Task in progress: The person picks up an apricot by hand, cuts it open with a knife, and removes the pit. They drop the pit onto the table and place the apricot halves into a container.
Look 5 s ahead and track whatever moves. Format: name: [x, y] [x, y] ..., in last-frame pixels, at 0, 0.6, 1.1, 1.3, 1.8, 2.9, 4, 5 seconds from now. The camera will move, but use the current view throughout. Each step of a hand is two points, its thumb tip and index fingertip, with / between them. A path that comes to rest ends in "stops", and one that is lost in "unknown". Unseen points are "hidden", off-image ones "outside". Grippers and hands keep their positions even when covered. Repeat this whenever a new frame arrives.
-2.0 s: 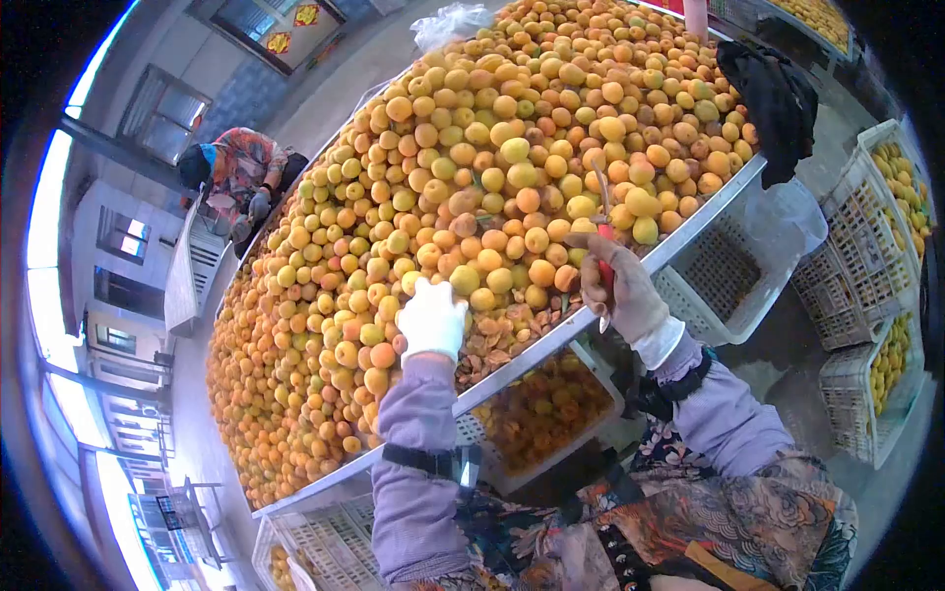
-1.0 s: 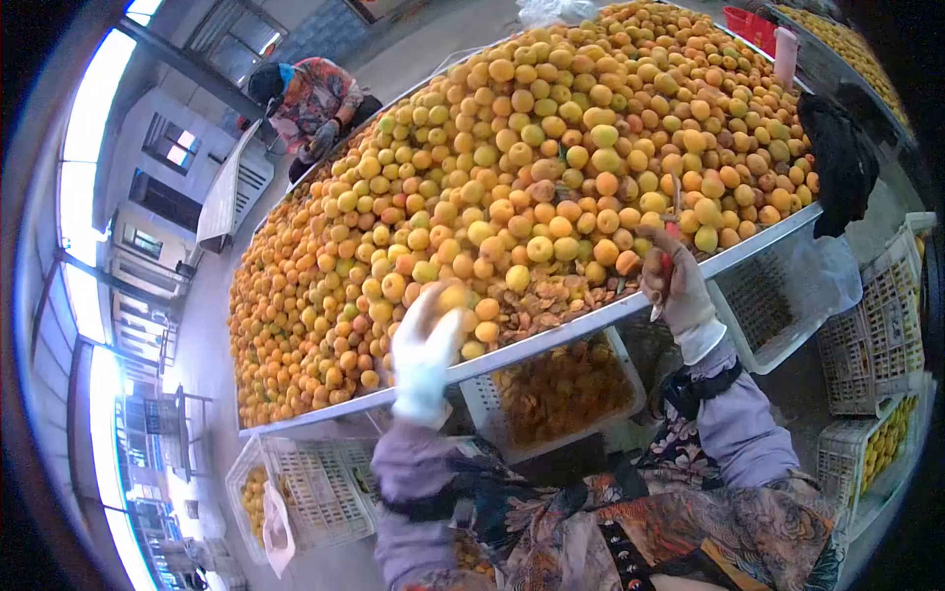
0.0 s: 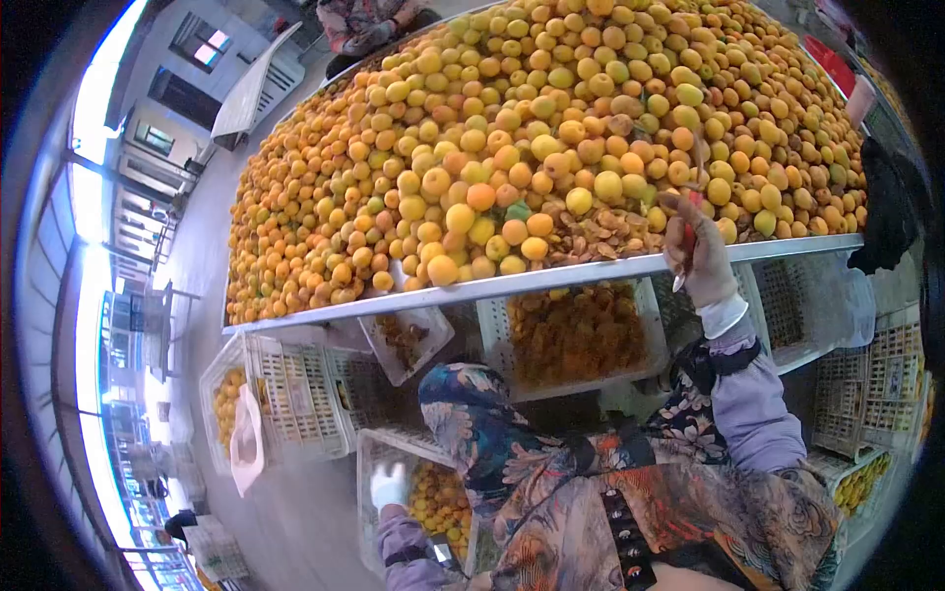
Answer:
red-handled knife: [692, 204] [697, 202] [692, 200] [651, 222] [607, 272] [615, 348] stops
orange apricot: hidden hidden hidden [421, 203] [537, 246] [586, 309] [591, 317] [603, 324]
left hand: [399, 466]/[384, 463] [515, 217]/[512, 187] [457, 215]/[451, 181] [436, 200]/[409, 186] [527, 259]/[523, 224] [578, 322]/[578, 284] [572, 314]/[601, 313] [598, 315]/[615, 320]
right hand: [693, 203]/[665, 202] [691, 202]/[687, 224] [687, 206]/[664, 206] [645, 225]/[632, 223] [609, 276]/[593, 289] [620, 350]/[600, 373] [606, 356]/[580, 356] [607, 348]/[585, 356]

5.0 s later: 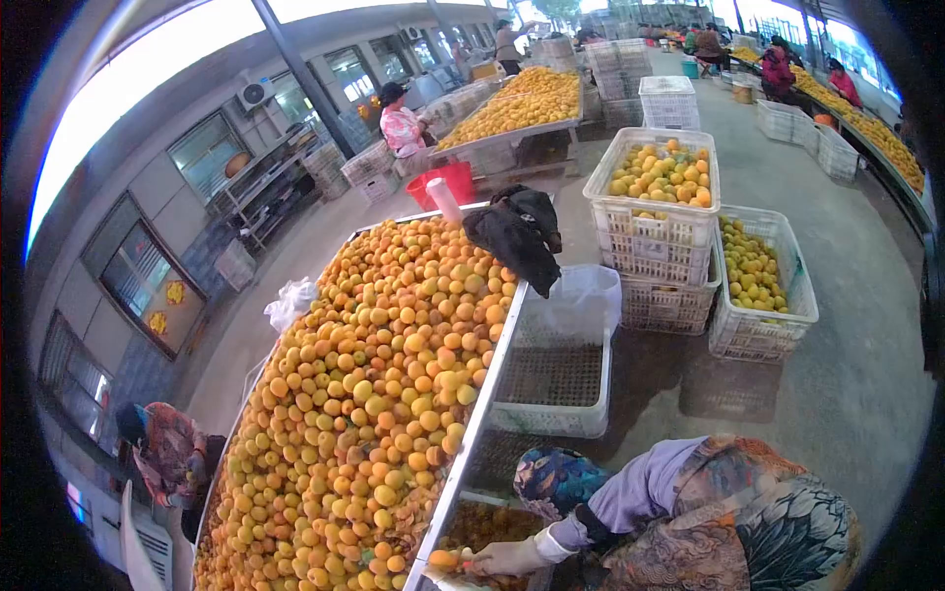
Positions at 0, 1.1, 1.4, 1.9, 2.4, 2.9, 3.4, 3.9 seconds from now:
red-handled knife: [472, 563] [445, 566] [454, 563] [433, 538] [418, 534] [440, 536] [453, 516] [451, 510]
orange apricot: [443, 561] [455, 588] outside outside [485, 586] [505, 580] [504, 577] [501, 570]
left hand: [433, 562]/[446, 553] [463, 589]/[446, 583] outside/[443, 589] outside/[437, 586] [478, 579]/[475, 571] [476, 576]/[503, 564] [496, 570]/[482, 564] [492, 566]/[475, 559]
right hand: [464, 566]/[471, 577] [444, 582]/[451, 573] [458, 578]/[457, 573] [435, 556]/[432, 553] [417, 550]/[427, 565] [434, 551]/[448, 554] [440, 525]/[467, 540] [435, 520]/[450, 532]

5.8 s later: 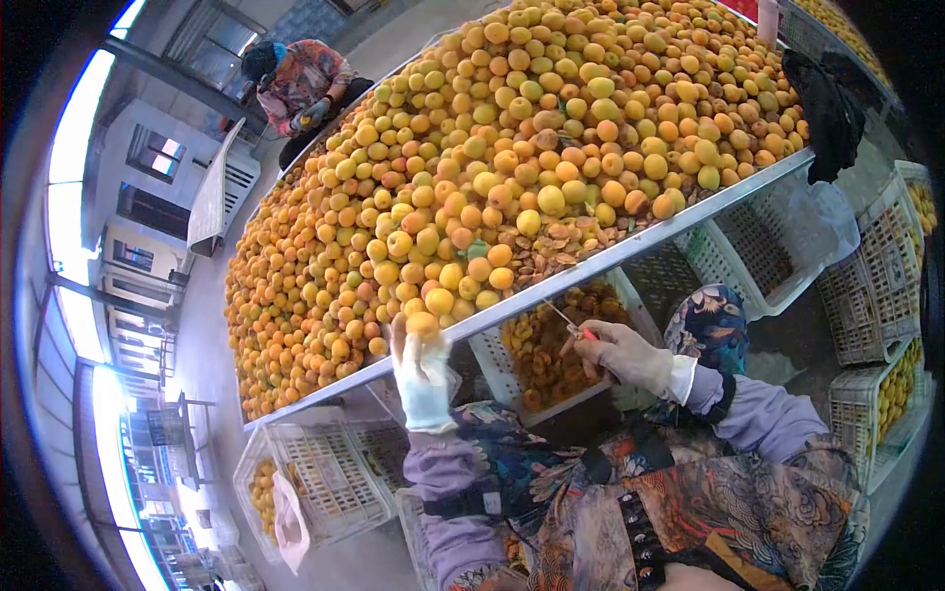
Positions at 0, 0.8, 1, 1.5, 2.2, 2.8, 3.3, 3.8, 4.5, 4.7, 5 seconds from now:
red-handled knife: [585, 335] [594, 360] [620, 314] [653, 308] [663, 271] [641, 267] [608, 350] [604, 373] [603, 377] [598, 369] [591, 373]
yellow-orange apricot: [422, 327] [550, 342] [556, 349] [607, 378] [593, 373] [607, 377] [557, 362] [558, 363] [565, 360] [558, 354] [558, 349]
left hand: [422, 340]/[406, 319] [526, 350]/[543, 323] [534, 356]/[553, 331] [592, 376]/[610, 353] [575, 375]/[593, 346] [592, 373]/[612, 355] [541, 372]/[553, 338] [535, 374]/[554, 339] [536, 365]/[568, 332] [565, 367]/[564, 328] [533, 355]/[573, 327]
right hand: [578, 341]/[571, 349] [591, 368]/[597, 384] [614, 329]/[604, 353] [614, 322]/[608, 342] [649, 271]/[626, 308] [619, 273]/[617, 297] [605, 356]/[607, 387] [598, 389]/[611, 408] [596, 390]/[605, 412] [596, 374]/[605, 410] [585, 382]/[584, 410]

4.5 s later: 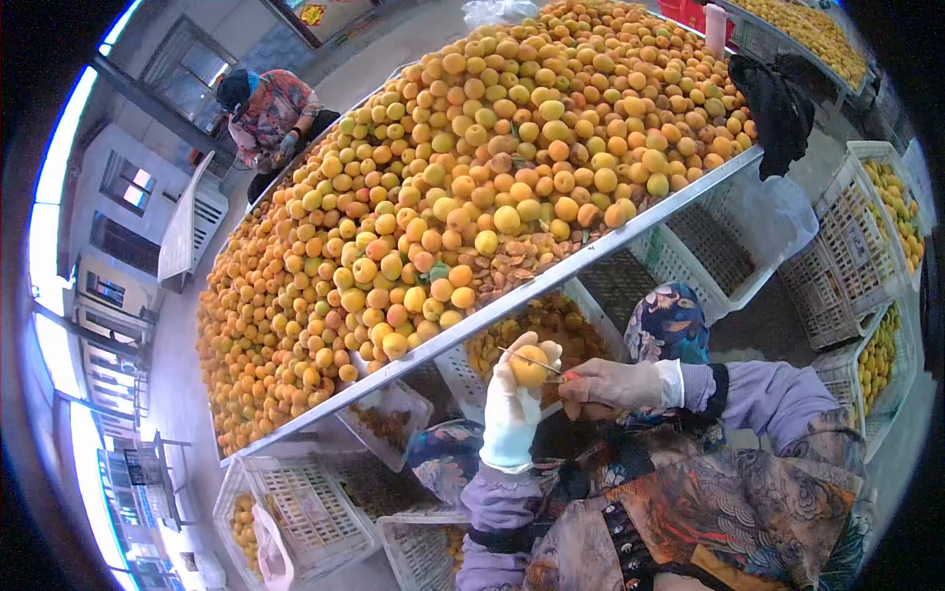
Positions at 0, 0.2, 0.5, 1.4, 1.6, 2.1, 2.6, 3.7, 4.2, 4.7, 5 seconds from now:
red-handled knife: [567, 377] [560, 369] [554, 373] [552, 368] [550, 367] [552, 377] [568, 371] [546, 330] [536, 318] [575, 286] [582, 312]
yellow-orange apricot: [529, 365] [521, 359] [521, 355] [526, 344] [522, 343] [531, 353] [506, 343] [518, 361] [494, 379] [536, 386] [553, 387]
left hand: [499, 369]/[529, 339] [527, 368]/[524, 334] [495, 359]/[533, 333] [508, 351]/[533, 336] [512, 346]/[524, 331] [496, 351]/[544, 347] [478, 350]/[512, 332] [486, 353]/[511, 341] [454, 375]/[506, 363] [499, 370]/[536, 367] [534, 374]/[551, 359]
right hand: [560, 389]/[573, 411] [558, 373]/[572, 408] [548, 381]/[551, 411] [541, 377]/[545, 401] [543, 378]/[550, 404] [548, 377]/[554, 414] [551, 376]/[555, 389] [529, 345]/[535, 346] [526, 332]/[531, 323] [554, 301]/[544, 320] [546, 322]/[551, 342]

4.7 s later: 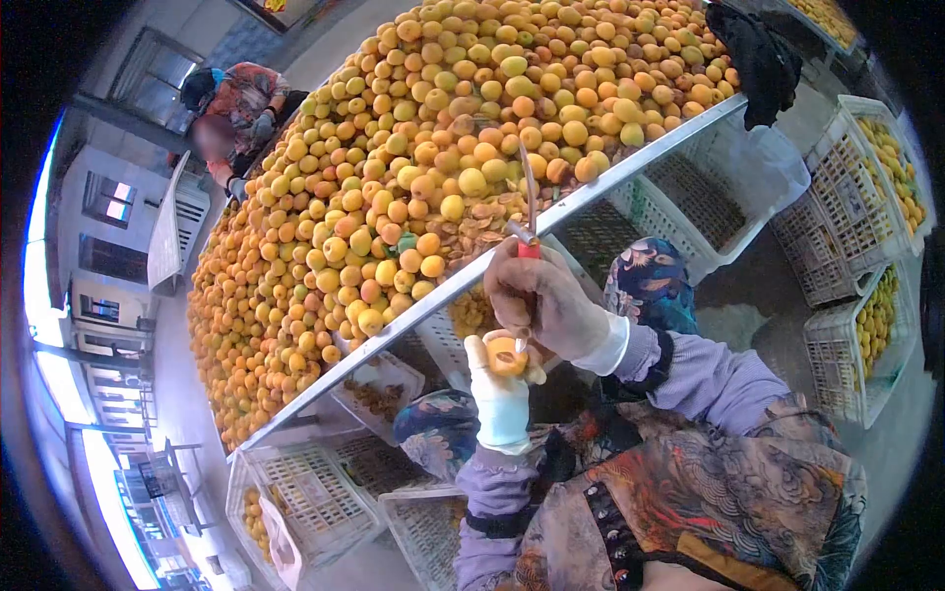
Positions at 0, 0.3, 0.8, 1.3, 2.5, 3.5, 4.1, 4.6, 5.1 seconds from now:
red-handled knife: [529, 248] [540, 277] [529, 276] [552, 257] [562, 264] [591, 247] [554, 289] [568, 287] [577, 256]
yellow-orange apricot: [506, 356] [524, 356] [535, 362] [540, 356] [561, 361] [543, 362] [557, 382] [563, 375] [568, 358]
left hand: [465, 341]/[506, 335] [502, 343]/[521, 326] [496, 335]/[534, 336] [504, 329]/[548, 338] [530, 338]/[560, 350] [527, 358]/[550, 353] [569, 371]/[564, 349] [551, 353]/[567, 352] [550, 335]/[564, 327]
right hand: [506, 267]/[498, 288] [499, 291]/[508, 311] [496, 296]/[507, 314] [523, 267]/[532, 297] [538, 275]/[554, 300] [567, 255]/[583, 287] [527, 312]/[541, 331] [538, 297]/[548, 319] [547, 264]/[544, 281]

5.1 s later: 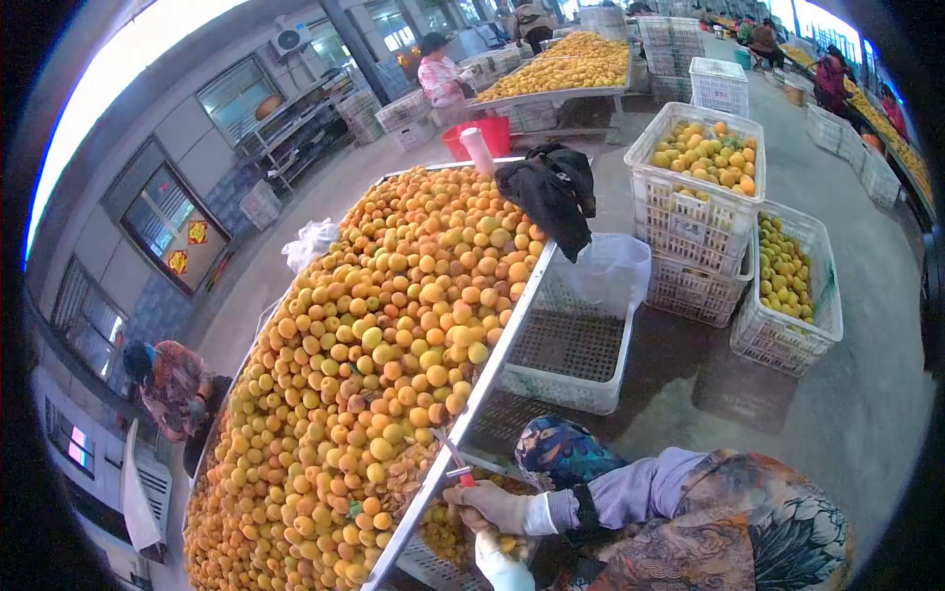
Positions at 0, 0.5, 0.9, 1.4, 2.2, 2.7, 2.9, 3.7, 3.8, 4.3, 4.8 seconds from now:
red-handled knife: [465, 477] [461, 478] [439, 462] [394, 433] [395, 454] [383, 438] [404, 468] [424, 533] [427, 542] [452, 552] [452, 555]
yellow-orange apricot: [505, 542] [493, 544] [469, 530] [418, 513] [416, 502] hidden hidden hidden hidden hidden hidden
yellow apricot: [356, 573] [356, 573] [356, 573] [356, 573] [356, 573] [356, 573] [356, 573] [371, 568] [387, 566] [419, 566] [421, 565]
left hand: [479, 535]/[493, 523] [493, 534]/[485, 530] [454, 527]/[466, 525] [381, 508]/[419, 501] [379, 495]/[410, 492] [456, 534]/[444, 530] [377, 565]/[366, 565] [372, 584]/[358, 565] [386, 583]/[371, 561] [425, 579]/[401, 554] [428, 577]/[404, 554]
right hand: [446, 494]/[452, 505] [442, 493]/[451, 507] [422, 479]/[429, 489] [379, 449]/[386, 459] [385, 474]/[392, 480] [375, 456]/[376, 450] [399, 482]/[401, 478] [425, 538]/[433, 545] [428, 546]/[439, 555] [454, 558]/[466, 563] [453, 563]/[466, 565]

